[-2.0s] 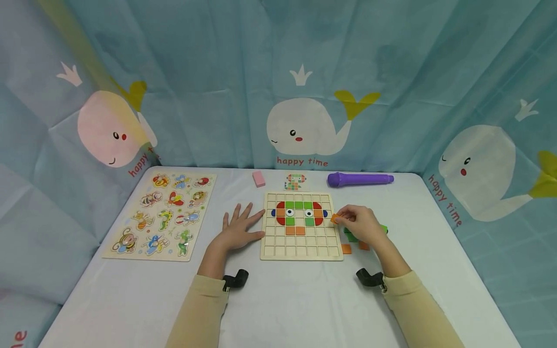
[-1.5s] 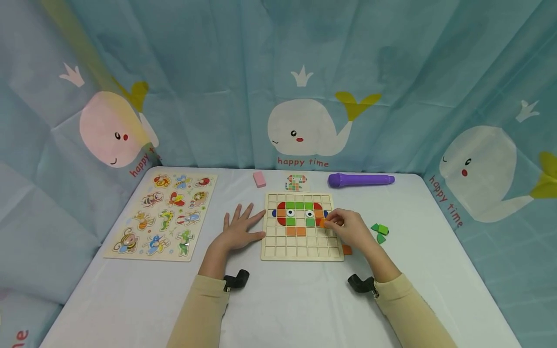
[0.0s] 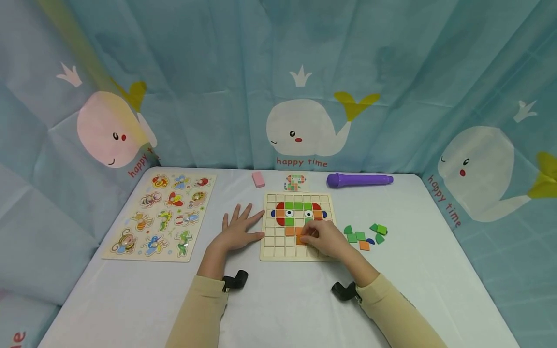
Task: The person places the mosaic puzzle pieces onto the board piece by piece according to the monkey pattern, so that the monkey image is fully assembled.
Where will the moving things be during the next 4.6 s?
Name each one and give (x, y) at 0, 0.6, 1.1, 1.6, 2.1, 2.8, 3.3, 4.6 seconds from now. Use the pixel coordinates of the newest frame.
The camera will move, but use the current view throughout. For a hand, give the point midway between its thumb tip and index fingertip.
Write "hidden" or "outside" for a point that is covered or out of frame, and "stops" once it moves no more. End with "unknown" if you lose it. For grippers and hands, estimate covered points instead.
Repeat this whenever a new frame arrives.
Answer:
orange square tile: (364, 246) (364, 246) hidden hidden hidden (364, 245) (362, 243) (317, 236)
right hand: (295, 240) (297, 241) (317, 237) (335, 238) (349, 242) (360, 248) (359, 246) (314, 236)

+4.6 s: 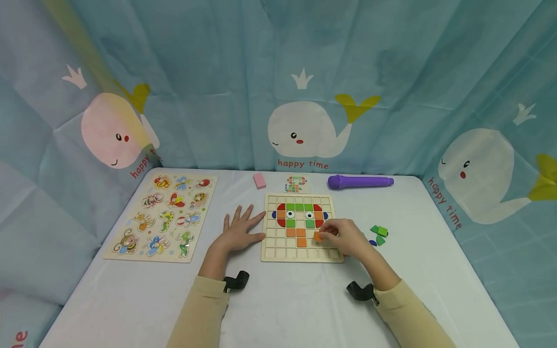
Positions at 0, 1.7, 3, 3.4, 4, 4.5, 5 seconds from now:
orange square tile: (318, 237) (301, 252) stops
right hand: (314, 237) (297, 253) (338, 239) (354, 235) stops

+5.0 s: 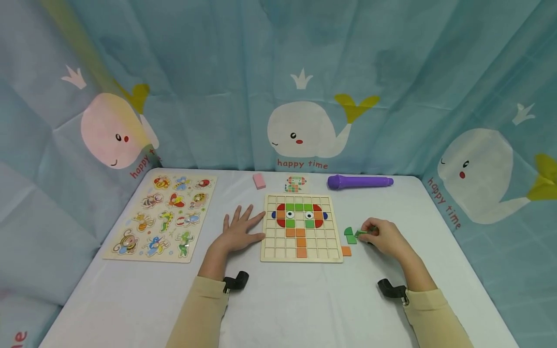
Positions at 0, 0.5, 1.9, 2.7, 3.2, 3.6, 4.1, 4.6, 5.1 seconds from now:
green square tile: (360, 233) (340, 230) (296, 235) (290, 242) stops
right hand: (357, 236) (337, 230) (294, 236) (286, 241) (286, 243) (295, 239) (316, 237) (337, 237) (347, 241)

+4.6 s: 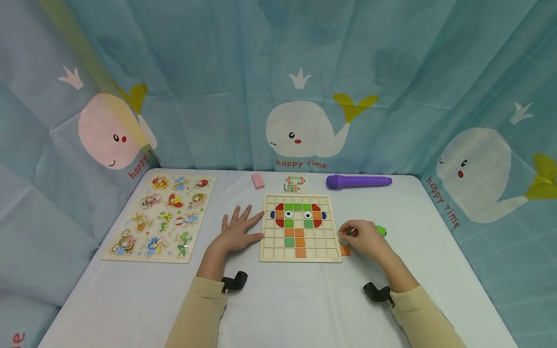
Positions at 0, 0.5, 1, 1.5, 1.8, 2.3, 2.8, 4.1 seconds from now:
green square tile: (350, 238) (350, 238) (351, 239) (350, 241) (346, 237) (330, 232) (310, 237) (290, 253)
right hand: (335, 237) (346, 241) (348, 243) (348, 244) (344, 240) (328, 234) (307, 239) (284, 252)

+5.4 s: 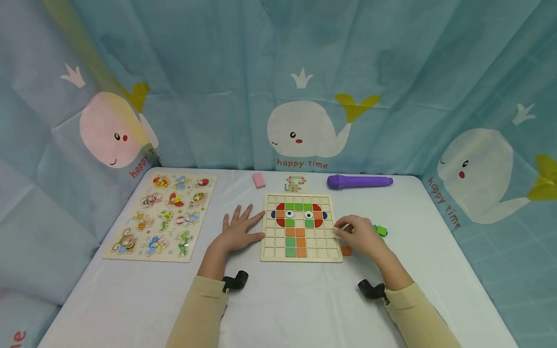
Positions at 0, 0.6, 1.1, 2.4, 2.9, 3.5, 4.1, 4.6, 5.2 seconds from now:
green quarter-circle tile: hidden (349, 229) (347, 230) (325, 230) (312, 238) (310, 242) stops
right hand: (331, 232) (343, 229) (344, 232) (321, 232) (307, 238) (305, 243) (321, 235) (345, 230) (369, 226)

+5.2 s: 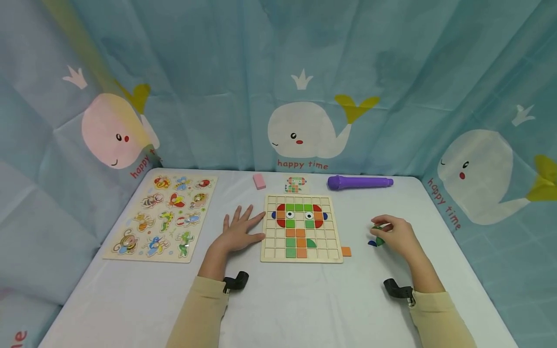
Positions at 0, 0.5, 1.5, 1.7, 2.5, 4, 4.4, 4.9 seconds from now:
light green square tile: hidden (382, 231) (365, 230) (358, 229) (332, 232) (288, 236) (281, 238) (280, 243)
right hand: (369, 227) (378, 231) (364, 233) (356, 232) (330, 231) (284, 236) (276, 238) (274, 242)

